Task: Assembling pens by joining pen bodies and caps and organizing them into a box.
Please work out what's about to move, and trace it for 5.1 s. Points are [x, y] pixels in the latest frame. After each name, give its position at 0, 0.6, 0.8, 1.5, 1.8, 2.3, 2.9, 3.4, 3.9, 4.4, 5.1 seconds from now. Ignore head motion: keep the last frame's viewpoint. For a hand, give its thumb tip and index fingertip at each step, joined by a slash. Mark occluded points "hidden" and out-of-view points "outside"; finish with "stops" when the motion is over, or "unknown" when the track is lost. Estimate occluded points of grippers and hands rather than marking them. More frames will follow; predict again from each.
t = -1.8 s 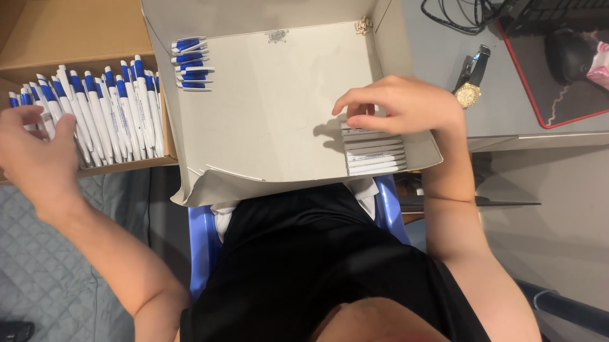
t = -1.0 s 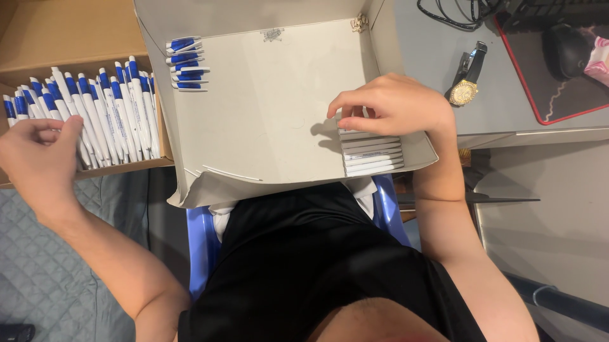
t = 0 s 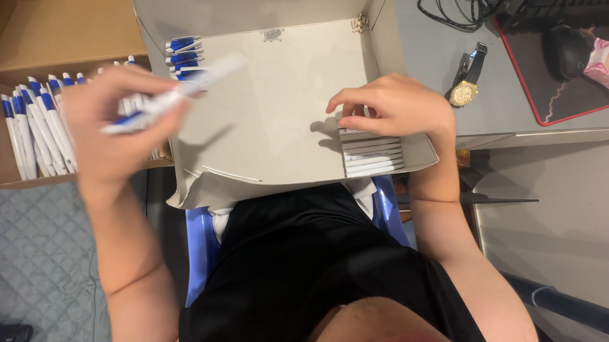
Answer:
white pen barrel: [202, 81] [310, 122] [314, 121] [313, 124] [313, 122] [317, 119] stops
blue pen cap with white clip: [126, 123] [268, 120] [271, 119] [269, 132] [269, 131] [273, 125] stops
left hand: [185, 99]/[170, 88] [297, 131]/[306, 118] [301, 128]/[312, 118] [262, 143]/[272, 126] [265, 139]/[272, 125] [271, 134]/[275, 116] [269, 131]/[277, 121] [268, 134]/[279, 123] [268, 132]/[280, 119] [268, 132]/[279, 121] [273, 140]/[282, 120]
right hand: [343, 121]/[332, 113] [340, 125]/[338, 123] [337, 129]/[343, 123] [344, 118]/[344, 130] [346, 117]/[349, 128] [345, 113]/[351, 128] [343, 110]/[353, 129] [344, 111]/[350, 125] [340, 110]/[348, 123] [341, 112]/[338, 118] [343, 112]/[340, 113]

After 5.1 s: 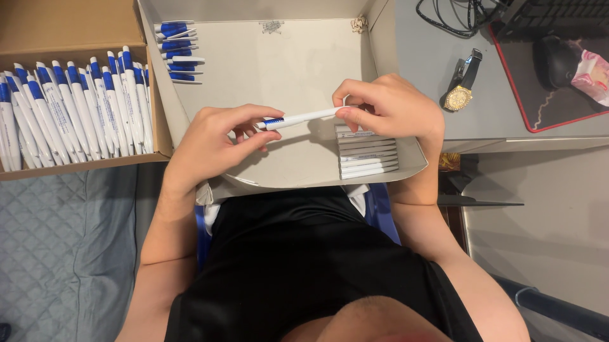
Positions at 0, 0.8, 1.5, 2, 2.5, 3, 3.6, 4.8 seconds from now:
left hand: [271, 138]/[281, 118] [272, 138]/[281, 118] [272, 137]/[281, 119] [272, 135]/[281, 121] [270, 131]/[282, 127] [272, 133]/[281, 116] [271, 130]/[278, 121] [267, 123]/[272, 144]

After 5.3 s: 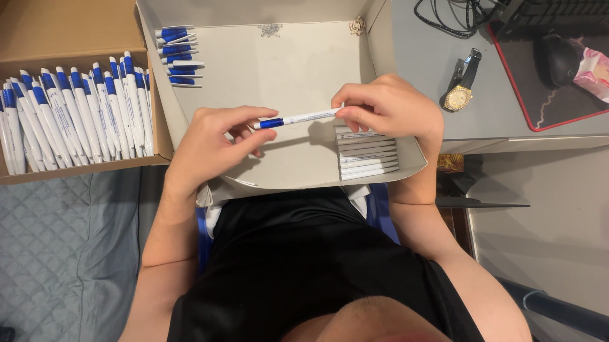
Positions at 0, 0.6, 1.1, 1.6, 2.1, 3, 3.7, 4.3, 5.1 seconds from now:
left hand: [269, 134]/[276, 118] [267, 136]/[272, 124] [268, 134]/[270, 137] [265, 131]/[272, 140] [268, 138]/[275, 119] [269, 132]/[271, 138] [270, 134]/[279, 120] [267, 137]/[272, 121] [271, 139]/[277, 128]
right hand: [340, 111]/[338, 116] [342, 107]/[343, 122] [340, 111]/[340, 119] [338, 122]/[337, 114] [340, 109]/[339, 119] [339, 113]/[340, 120] [339, 116]/[338, 119] [342, 109]/[346, 126] [340, 112]/[343, 123]

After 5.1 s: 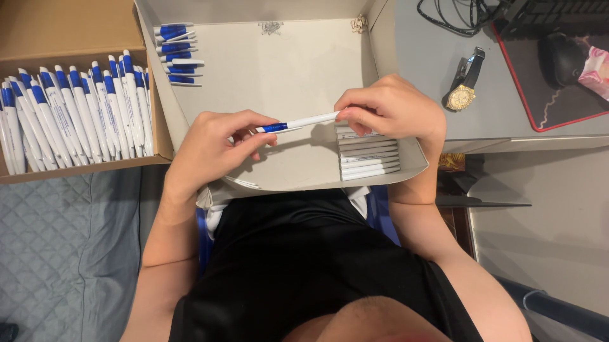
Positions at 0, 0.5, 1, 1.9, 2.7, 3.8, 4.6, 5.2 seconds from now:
white pen barrel: [317, 119] [319, 118] [317, 119] [318, 117] [319, 116] [322, 117] [323, 109] [332, 86]
blue pen cap with white clip: [274, 127] [277, 128] [276, 130] [275, 123] [275, 124] [277, 126] [267, 114] [261, 105]
left hand: [271, 138]/[277, 127] [270, 130]/[274, 141] [271, 138]/[276, 119] [268, 131]/[278, 122] [268, 128]/[277, 128] [263, 120]/[268, 144] [250, 112]/[256, 136] [253, 115]/[252, 121]
right hand: [341, 111]/[344, 122] [340, 119]/[339, 115] [342, 109]/[340, 120] [346, 104]/[345, 123] [342, 110]/[340, 117] [340, 117]/[341, 110] [343, 112]/[342, 109] [348, 99]/[350, 97]

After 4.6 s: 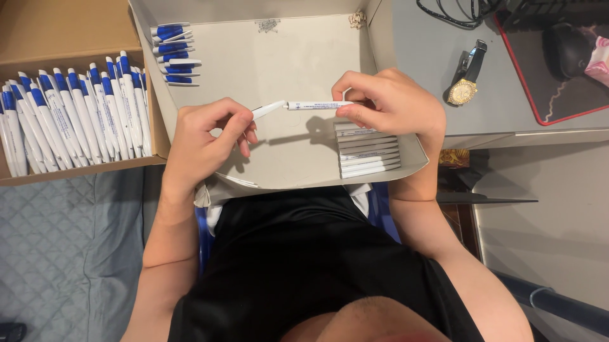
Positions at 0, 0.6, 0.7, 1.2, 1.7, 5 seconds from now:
white pen barrel: [321, 105] [329, 81] [328, 81] [326, 83] [327, 82] [321, 109]
blue pen cap with white clip: [263, 111] [257, 102] [257, 102] [253, 102] [237, 76] hidden
thin white ink refill: hidden [302, 69] [300, 67] [298, 70] [301, 68] [292, 99]
left hand: [246, 110]/[252, 133] [249, 112]/[248, 118] [250, 113]/[249, 118] [246, 111]/[247, 115] [229, 80]/[231, 73] unknown
right hand: [340, 108]/[339, 105] [346, 95]/[347, 92] [346, 93]/[346, 93] [345, 96]/[343, 96] [347, 93]/[343, 100] [338, 117]/[340, 113]

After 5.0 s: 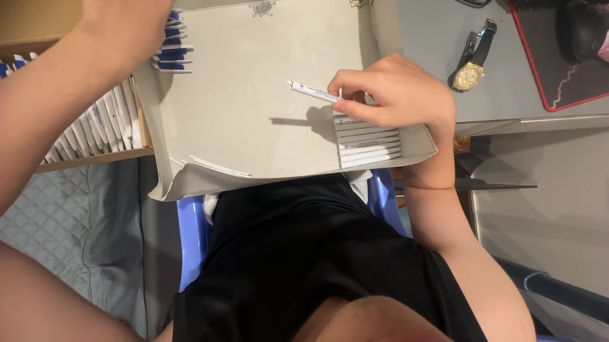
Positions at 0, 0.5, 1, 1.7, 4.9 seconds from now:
white pen barrel: [320, 94] [320, 93] [318, 93] [314, 118] [359, 113]
thin white ink refill: [289, 83] [290, 81] [285, 88] hidden [220, 163]
right hand: [339, 102]/[340, 98] [340, 103]/[342, 98] [343, 100]/[335, 97] [311, 130]/[288, 108] [310, 24]/[309, 29]

